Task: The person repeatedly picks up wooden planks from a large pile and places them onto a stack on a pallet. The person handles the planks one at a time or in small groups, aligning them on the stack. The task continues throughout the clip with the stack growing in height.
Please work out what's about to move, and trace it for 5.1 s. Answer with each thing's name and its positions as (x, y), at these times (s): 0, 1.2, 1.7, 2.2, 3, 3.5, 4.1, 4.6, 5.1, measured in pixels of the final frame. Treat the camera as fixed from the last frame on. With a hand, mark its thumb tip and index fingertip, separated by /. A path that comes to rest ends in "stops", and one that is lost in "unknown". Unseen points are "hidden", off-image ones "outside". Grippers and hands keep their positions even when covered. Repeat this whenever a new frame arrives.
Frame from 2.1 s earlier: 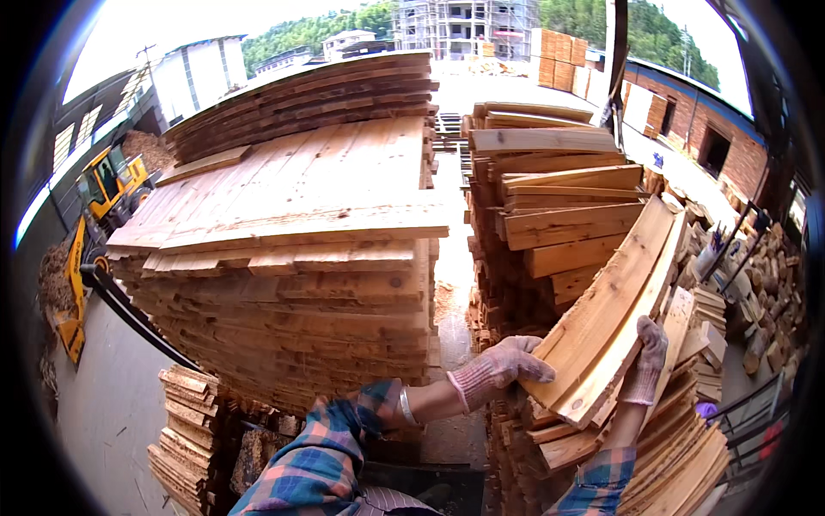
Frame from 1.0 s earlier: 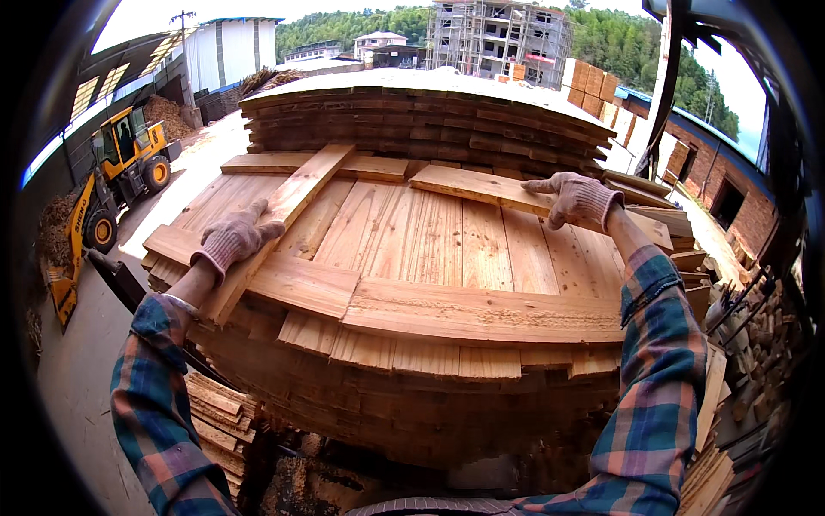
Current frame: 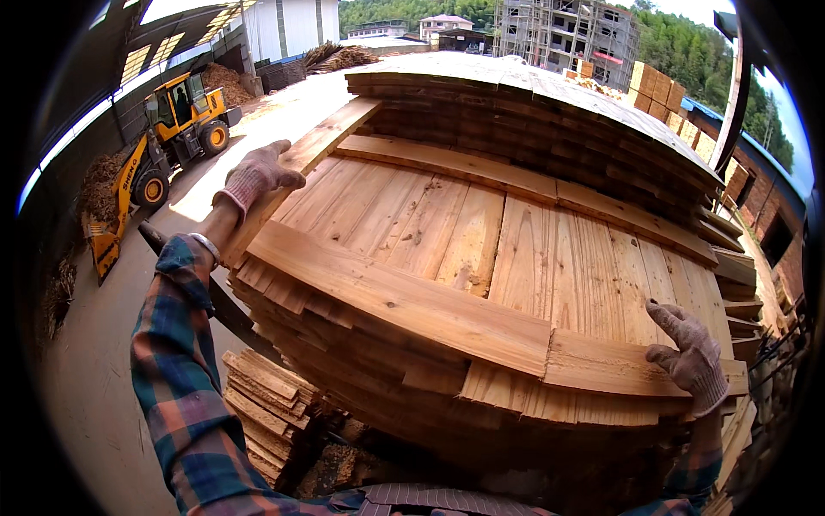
bundle of knotty planks: hidden (741, 458) (735, 461) (731, 455) (682, 493) (654, 424) (408, 228) (439, 249) (452, 249)
right hand: (647, 356)/(654, 304) (625, 338)/(636, 305) (725, 473)/(739, 473) (715, 481)/(712, 477) outside/(672, 505) (728, 428)/(710, 383) (452, 233)/(507, 193) (557, 277)/(606, 229) (589, 243)/(576, 237)

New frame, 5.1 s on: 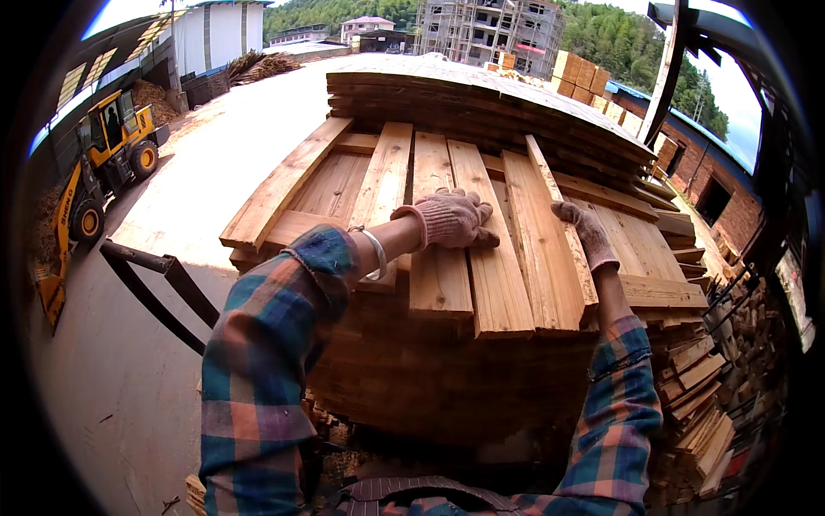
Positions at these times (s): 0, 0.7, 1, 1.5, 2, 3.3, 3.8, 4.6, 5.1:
narrow wooden plank: (284, 178) (305, 167) (301, 169) (280, 176) (309, 172) stops
bundle of knotty planks: (458, 226) (397, 213) (406, 210) (390, 214) (379, 172) stops
left hand: (493, 240)/(483, 208) (307, 179)/(286, 167) (290, 180)/(274, 181) (275, 183)/(262, 173) (303, 186)/(290, 154) (547, 454)/(549, 433) (693, 454)/(690, 445) (713, 465)/(709, 462) (724, 448)/(717, 450)
right hand: (564, 209)/(551, 207) (472, 186)/(469, 188) (492, 204)/(496, 202) (474, 203)/(479, 190) (427, 272)/(441, 233) (580, 450)/(595, 431) outside (707, 496)/(699, 493) (724, 462)/(715, 465)

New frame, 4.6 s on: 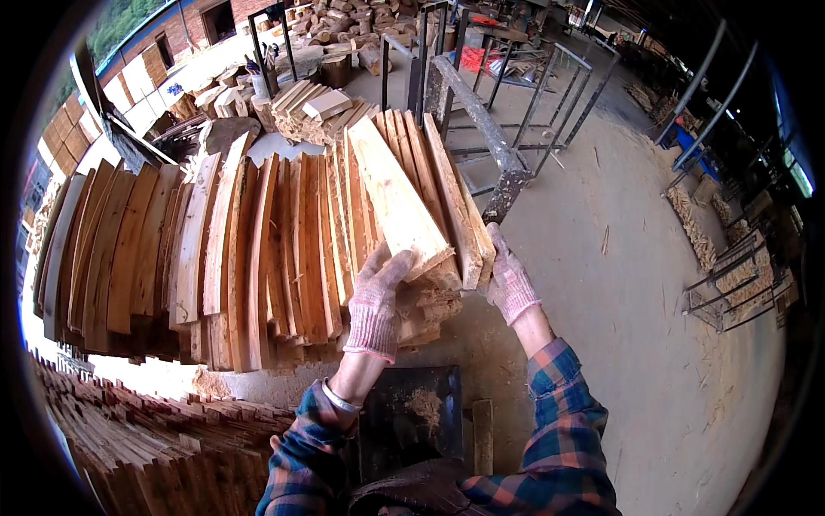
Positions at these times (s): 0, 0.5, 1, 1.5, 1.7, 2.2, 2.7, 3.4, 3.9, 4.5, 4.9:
bundle of rough planks: (419, 200) (427, 186) (420, 212) (411, 288) (414, 347) (298, 441) hidden hidden hidden hidden hidden
left hand: (408, 256)/(399, 243) (376, 224)/(379, 220) (372, 276)/(345, 244) (360, 355)/(356, 328) (350, 410)/(372, 393) (304, 500)/(275, 432) unknown
right hand: (490, 228)/(470, 233) (422, 205)/(421, 210) (413, 292)/(424, 261) (451, 345)/(427, 334) (453, 375)/(432, 365) (405, 460)/(356, 425) unknown

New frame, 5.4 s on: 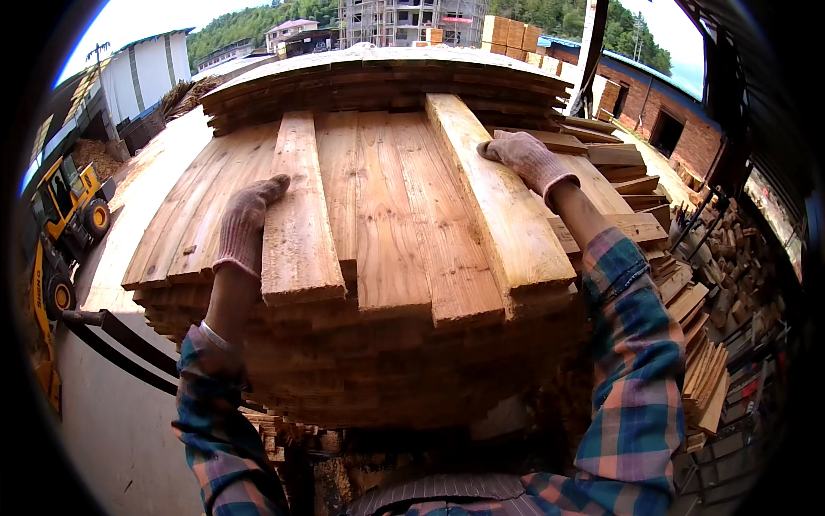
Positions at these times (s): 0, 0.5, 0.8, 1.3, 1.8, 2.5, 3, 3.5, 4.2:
bundle of rough planks: (412, 206) (396, 200) stops
rough-edged wooden plank: (298, 204) (266, 207) (283, 204) (234, 202) (110, 276) (106, 312) (109, 354) (121, 211) (320, 130)
wide pinkish plank: hidden (488, 211) (488, 211) (507, 195) (398, 312) (375, 303) (217, 252) (197, 268) (197, 268)
thick yellowish plank: (496, 191) (528, 184) (574, 193) (563, 173) stops
left hand: (279, 181)/(287, 178) (252, 190)/(255, 185) (264, 194)/(267, 187) (197, 184)/(213, 183) (104, 302)/(105, 282) (114, 353)/(106, 325) (107, 373)/(98, 353) (153, 223)/(137, 222) (250, 205)/(240, 185)
right hand: (477, 148)/(495, 138) (494, 167)/(506, 117) (541, 167)/(549, 134) (486, 209)/(499, 137) (445, 320)/(419, 292) (424, 320)/(394, 287) (286, 264)/(247, 227) (224, 275)/(198, 182) (366, 145)/(348, 113)

